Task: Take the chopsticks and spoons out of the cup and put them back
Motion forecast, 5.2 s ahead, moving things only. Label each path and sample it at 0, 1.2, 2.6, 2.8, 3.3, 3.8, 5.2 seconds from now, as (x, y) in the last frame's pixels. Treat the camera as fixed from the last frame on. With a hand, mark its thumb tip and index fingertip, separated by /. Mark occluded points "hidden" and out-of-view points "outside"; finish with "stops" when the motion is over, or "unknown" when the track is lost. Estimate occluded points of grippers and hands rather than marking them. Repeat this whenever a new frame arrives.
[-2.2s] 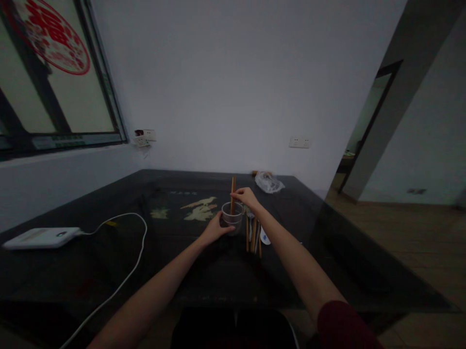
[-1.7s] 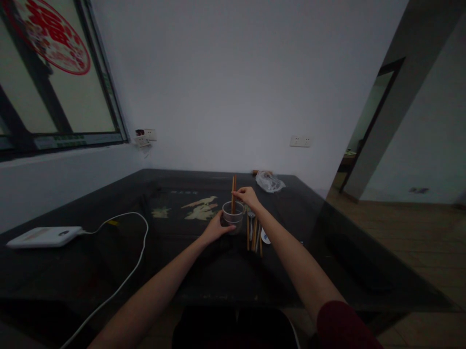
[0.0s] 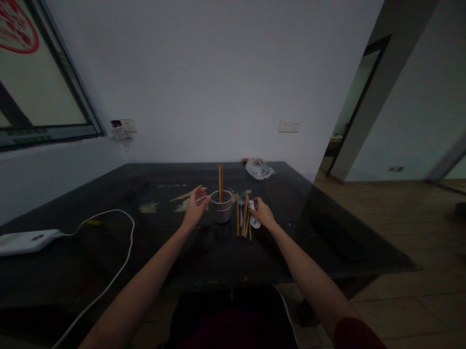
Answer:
left hand: (209, 196)/(203, 187) (240, 238)/(241, 241) (239, 227)/(234, 230) (239, 227)/(234, 228) (245, 228)/(242, 229) stops
right hand: (251, 210)/(252, 203) (257, 208)/(258, 200) (246, 213)/(247, 214) (246, 213)/(248, 213) (246, 214)/(248, 213) (247, 213)/(248, 213) (252, 208)/(254, 209)

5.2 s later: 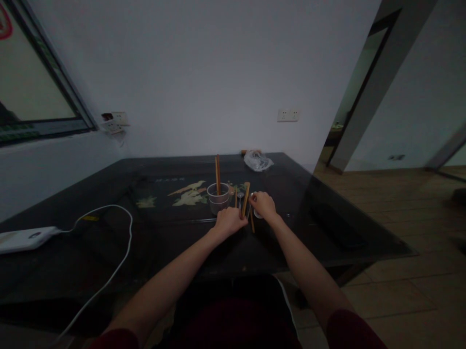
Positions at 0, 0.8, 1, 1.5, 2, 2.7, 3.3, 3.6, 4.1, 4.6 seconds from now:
pair of wooden chopsticks: (245, 203) (248, 186) (235, 191) (224, 197) (226, 198) (222, 195) (189, 153) (204, 158) (213, 175) (214, 178)
left hand: (245, 218)/(239, 219) (244, 209)/(237, 213) (231, 192)/(231, 193) (226, 195)/(225, 191) (227, 197)/(226, 195) (224, 194)/(223, 194) (193, 152)/(193, 152) (207, 153)/(206, 155) (214, 169)/(213, 171) (215, 174)/(214, 177)
right hand: (250, 199)/(252, 201) (243, 189)/(245, 195) (232, 197)/(235, 204) (224, 204)/(225, 209) (225, 204)/(226, 209) (225, 204)/(223, 205) (228, 199)/(235, 186) (222, 208)/(227, 186) (217, 210)/(221, 186) (215, 210)/(221, 187)

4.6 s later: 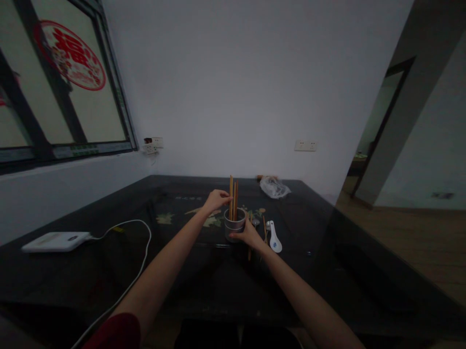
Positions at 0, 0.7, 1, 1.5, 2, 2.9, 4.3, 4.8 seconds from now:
left hand: (232, 199)/(231, 201) (233, 201)/(231, 203) (233, 201)/(232, 203) (233, 203)/(231, 204) (233, 204)/(231, 204) (230, 194)/(230, 195) (211, 208)/(214, 204) (269, 259)/(275, 260)
right hand: (230, 236)/(237, 211) (230, 235)/(237, 211) (230, 235)/(236, 215) (230, 236)/(238, 212) (230, 235)/(237, 214) (229, 236)/(237, 213) (248, 231)/(251, 220) (273, 229)/(274, 229)

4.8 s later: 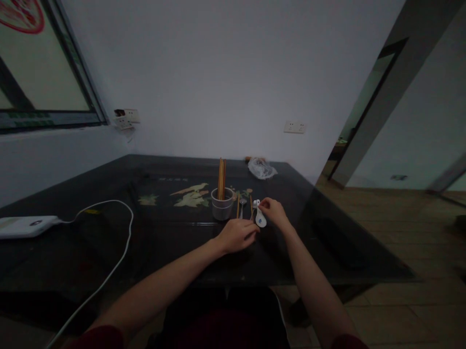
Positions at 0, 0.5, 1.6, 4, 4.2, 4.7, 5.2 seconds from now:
pair of wooden chopsticks: (245, 212) (245, 212) (253, 218) stops
left hand: (255, 233)/(261, 234) (251, 232)/(256, 234) (246, 227)/(248, 226) (256, 243)/(255, 238) (254, 243)/(254, 237) (252, 240)/(251, 236) (245, 223)/(244, 226)

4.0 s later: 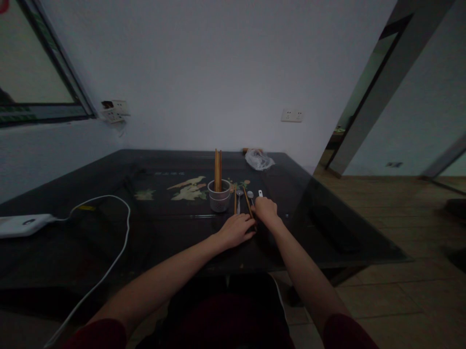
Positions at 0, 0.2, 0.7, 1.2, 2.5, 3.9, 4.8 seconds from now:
pair of wooden chopsticks: (249, 208) (247, 207) (246, 207) (247, 208) (243, 201) (247, 194) (246, 183)
left hand: (254, 234)/(253, 228) (252, 233)/(252, 228) (250, 231)/(249, 227) (243, 215)/(242, 217) (236, 218)/(232, 222) (246, 211)/(244, 217) (244, 210)/(244, 211)

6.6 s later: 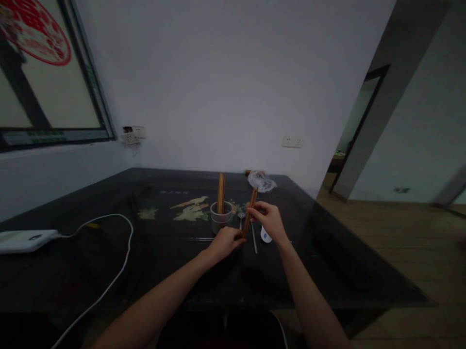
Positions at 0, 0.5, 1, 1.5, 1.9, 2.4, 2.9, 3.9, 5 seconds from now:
pair of wooden chopsticks: (249, 216) (250, 217) (242, 214) (244, 214) (248, 179) (232, 194) (230, 199) stops
left hand: (244, 240)/(242, 243) (240, 224)/(241, 224) (223, 225)/(213, 206) (225, 228)/(219, 213) (227, 232)/(221, 216) stops
right hand: (247, 209)/(248, 211) (248, 209)/(249, 213) (240, 207)/(242, 211) (240, 207)/(243, 210) (248, 169)/(249, 173) (230, 186)/(232, 189) (227, 193)/(230, 195) stops

